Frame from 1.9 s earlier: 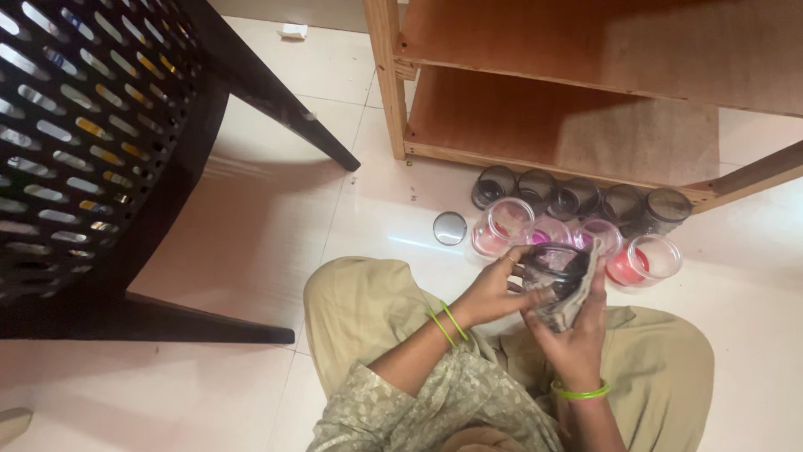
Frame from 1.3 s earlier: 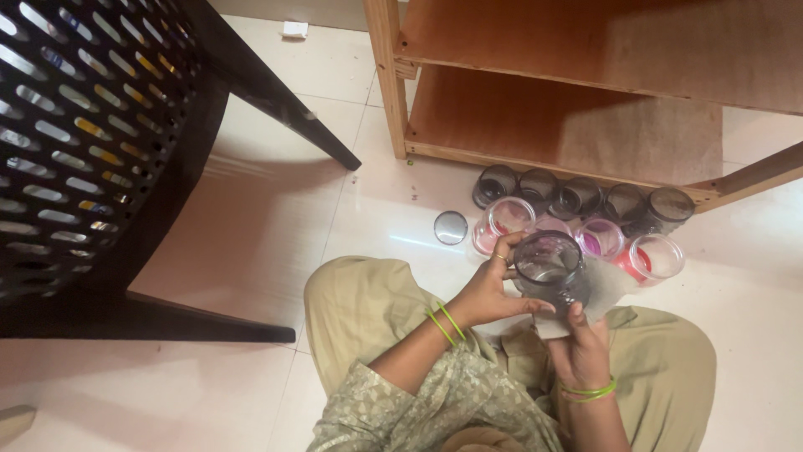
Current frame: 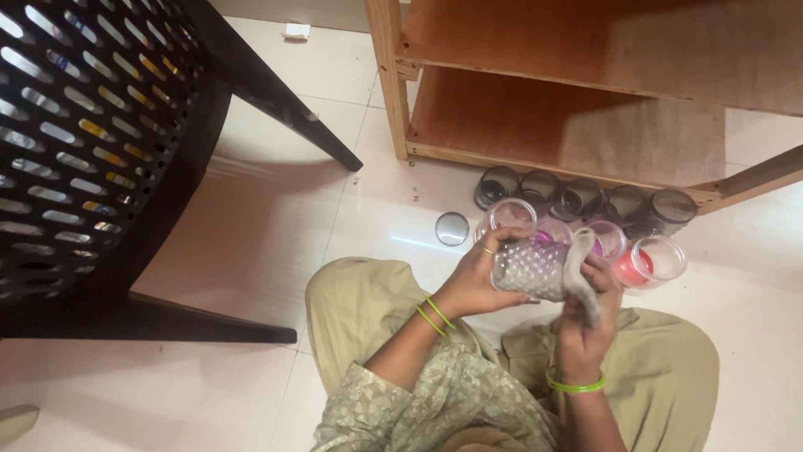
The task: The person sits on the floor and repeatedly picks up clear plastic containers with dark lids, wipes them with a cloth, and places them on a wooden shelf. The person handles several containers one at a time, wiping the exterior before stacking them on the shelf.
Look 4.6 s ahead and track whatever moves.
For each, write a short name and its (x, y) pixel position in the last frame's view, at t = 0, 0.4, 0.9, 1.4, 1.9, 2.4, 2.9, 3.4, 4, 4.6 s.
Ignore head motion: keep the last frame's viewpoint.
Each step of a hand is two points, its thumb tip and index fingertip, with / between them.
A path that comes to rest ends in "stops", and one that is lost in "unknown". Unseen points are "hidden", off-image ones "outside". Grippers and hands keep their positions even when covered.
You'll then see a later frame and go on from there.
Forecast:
smoky textured plastic jar: (534, 270) (516, 262) (511, 293) (501, 297) (503, 289) (495, 288) (499, 290) (514, 293) (522, 279) (394, 184)
gray wiping cloth: (581, 271) (572, 291) (513, 299) (503, 299) (504, 291) (496, 291) (500, 293) (516, 298) (550, 312) (524, 297)
left hand: (529, 301)/(521, 234) (514, 269)/(504, 217) (514, 270)/(528, 250) (492, 249)/(518, 241) (496, 243)/(514, 237) (501, 238)/(512, 235) (496, 246)/(511, 237) (509, 267)/(526, 247) (518, 283)/(525, 236) (381, 194)/(377, 184)
right hand: (573, 296)/(586, 273) (553, 309)/(545, 299) (487, 339)/(482, 312) (492, 346)/(488, 291) (474, 327)/(478, 292) (468, 319)/(474, 282) (467, 332)/(472, 292) (501, 337)/(501, 286) (517, 318)/(519, 299) (520, 293)/(522, 297)

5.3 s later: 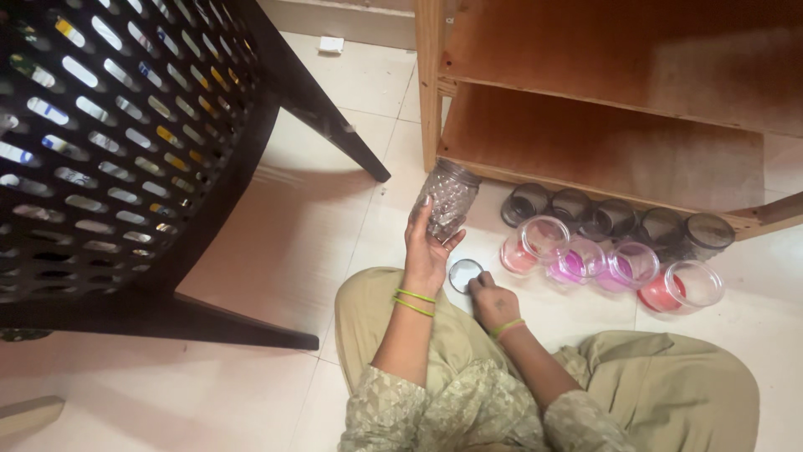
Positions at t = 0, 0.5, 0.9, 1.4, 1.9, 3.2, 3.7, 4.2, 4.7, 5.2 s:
smoky textured plastic jar: (445, 201) (515, 244) (549, 284) (546, 287) (543, 289) (538, 296) (538, 297) (537, 298) (541, 291) (557, 288)
round dark jar lid: (465, 276) (583, 301) (593, 306) (586, 307) (583, 310) (580, 316) (576, 319) (579, 317) (586, 308) (625, 299)
gray wiping cloth: (555, 337) (561, 354) (558, 360) (561, 369) (559, 363) (560, 367) (561, 367) (562, 368) (563, 365) (552, 359)
left hand: (427, 204)/(433, 197) (484, 230)/(503, 216) (537, 276)/(546, 249) (536, 283)/(538, 249) (533, 282)/(538, 254) (529, 278)/(537, 257) (529, 277)/(538, 256) (531, 274)/(537, 259) (534, 283)/(535, 258) (554, 292)/(542, 248)
right hand: (476, 296)/(471, 288) (589, 318)/(589, 296) (592, 320)/(603, 282) (562, 338)/(601, 278) (562, 343)/(598, 284) (564, 346)/(596, 297) (567, 345)/(580, 301) (567, 343)/(580, 298) (555, 340)/(597, 279) (585, 322)/(600, 281)

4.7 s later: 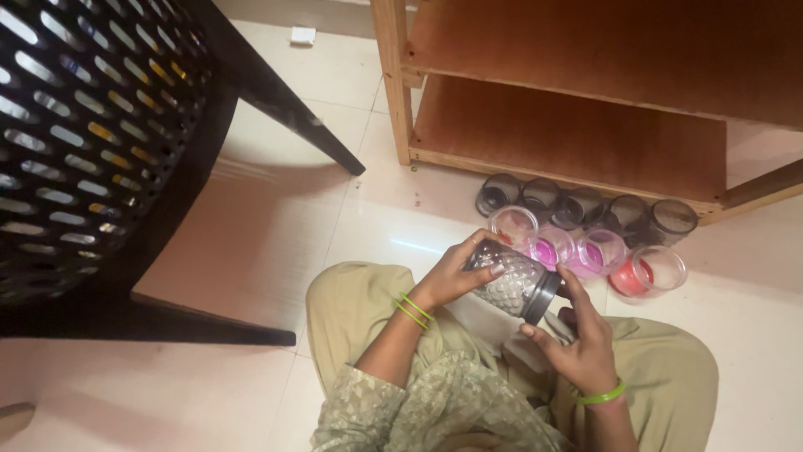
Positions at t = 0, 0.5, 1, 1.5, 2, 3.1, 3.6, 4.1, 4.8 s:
smoky textured plastic jar: (508, 280) (521, 277) (518, 270) (527, 271) (561, 240) outside outside outside outside
round dark jar lid: (542, 298) (563, 290) (563, 279) (572, 271) (603, 244) hidden hidden hidden hidden
gray wiping cloth: (529, 353) (520, 347) (541, 339) (565, 330) (595, 318) (585, 325) (589, 326) (606, 304) (567, 328)
left hand: (501, 272)/(504, 246) (518, 281)/(508, 237) (527, 286)/(508, 225) (519, 278)/(503, 237) (548, 272)/(539, 210) outside outside outside (476, 210)/(496, 202)
right hand: (523, 328)/(564, 267) (552, 310)/(569, 269) (560, 291)/(570, 260) (563, 277)/(569, 245) (593, 289)/(639, 242) (613, 294)/(650, 259) (640, 307)/(627, 290) (655, 310)/(629, 287) (590, 344)/(581, 291)

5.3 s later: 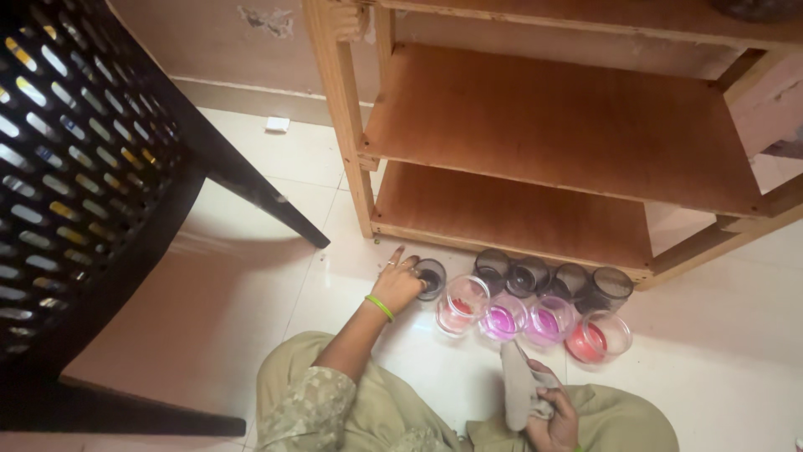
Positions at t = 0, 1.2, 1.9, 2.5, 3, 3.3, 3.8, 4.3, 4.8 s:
gray wiping cloth: (522, 387) (560, 345) (487, 352) (495, 345) (514, 348) (516, 343) (531, 348) (524, 347) (523, 362)
smoky textured plastic jar: (425, 279) (440, 311) (463, 366) (483, 367) (479, 361) (495, 352) (497, 356) (493, 360) (488, 354)
left hand: (416, 287)/(418, 288) (426, 296)/(424, 294) (442, 316)/(450, 336) (474, 339)/(475, 334) (456, 326)/(461, 328) (480, 343)/(476, 310) (477, 359)/(486, 318) (479, 376)/(488, 329) (481, 392)/(487, 320)
right hand: (542, 392)/(530, 360) (544, 370)/(552, 342) (450, 398)/(479, 340) (460, 389)/(501, 333) (474, 393)/(495, 341) (472, 379)/(525, 336) (492, 393)/(524, 340) (484, 398)/(523, 336) (477, 395)/(513, 342)

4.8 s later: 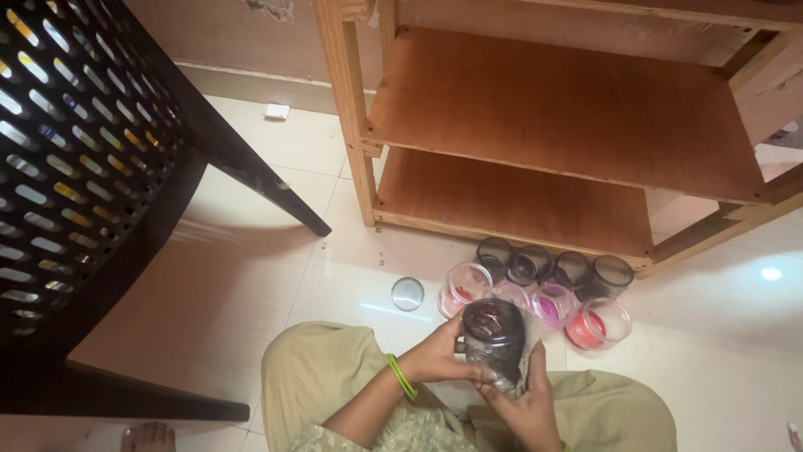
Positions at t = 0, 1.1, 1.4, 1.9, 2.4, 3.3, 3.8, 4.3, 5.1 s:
gray wiping cloth: (527, 348) (595, 343) (515, 358) (462, 352) (449, 352) (444, 347) (447, 345) (445, 349) (557, 375)
smoky textured plastic jar: (493, 340) (486, 324) (470, 323) (460, 348) (448, 353) (441, 346) (445, 345) (444, 347) (522, 372)
left hand: (486, 377)/(492, 308) (479, 357)/(481, 298) (460, 347)/(447, 277) (461, 328)/(475, 305) (437, 301)/(461, 285) (433, 288)/(448, 272) (425, 287)/(453, 278) (431, 288)/(449, 287) (508, 410)/(508, 335)
right hand: (482, 380)/(517, 329) (565, 370)/(583, 348) (506, 375)/(497, 363) (431, 394)/(434, 369) (431, 402)/(420, 370) (418, 396)/(420, 381) (440, 392)/(430, 353) (423, 379)/(423, 350) (530, 365)/(534, 357)

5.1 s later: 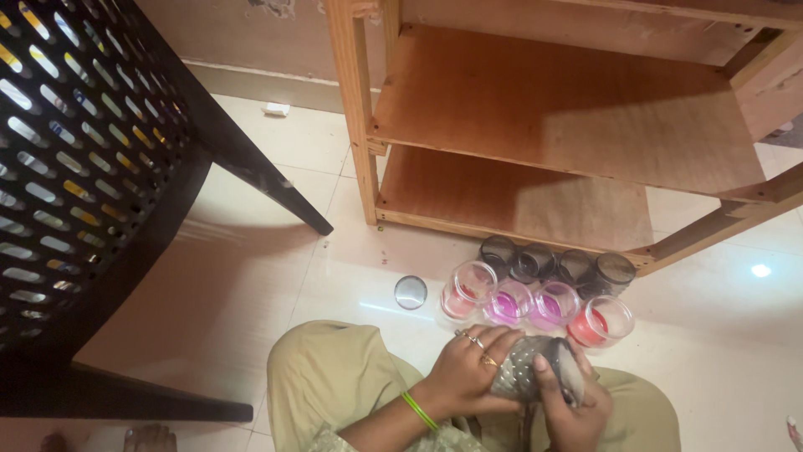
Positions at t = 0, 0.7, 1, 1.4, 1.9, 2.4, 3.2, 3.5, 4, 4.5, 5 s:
gray wiping cloth: (566, 372) (592, 325) (462, 333) (453, 351) (441, 373) (492, 373) (475, 291) (484, 283) (498, 286) (500, 310) (449, 328)
smoky textured plastic jar: (532, 369) (495, 372) (356, 253) (370, 248) (388, 252) (420, 285) (420, 287) (431, 292) (445, 302) (440, 291) (411, 283)
round dark jar lid: (410, 293) (410, 293) (410, 293) (408, 291) (428, 314) (476, 318) (472, 300) (476, 305) (483, 313) (481, 314) hidden
left hand: (518, 406)/(518, 333) (460, 367)/(499, 348) (347, 255)/(378, 251) (362, 252)/(382, 250) (362, 259)/(407, 247) (383, 291)/(450, 287) (381, 296)/(443, 281) (391, 303)/(453, 286) (408, 310)/(467, 297) (406, 300)/(449, 284) (378, 291)/(438, 282)
right hand: (539, 362)/(543, 354) (648, 350)/(624, 324) (484, 337)/(477, 339) (414, 333)/(406, 309) (452, 336)/(451, 328) (525, 339)/(517, 334) (454, 335)/(466, 298) (460, 322)/(463, 283) (503, 284)/(502, 281) (521, 320)/(513, 295) (445, 350)/(463, 313)

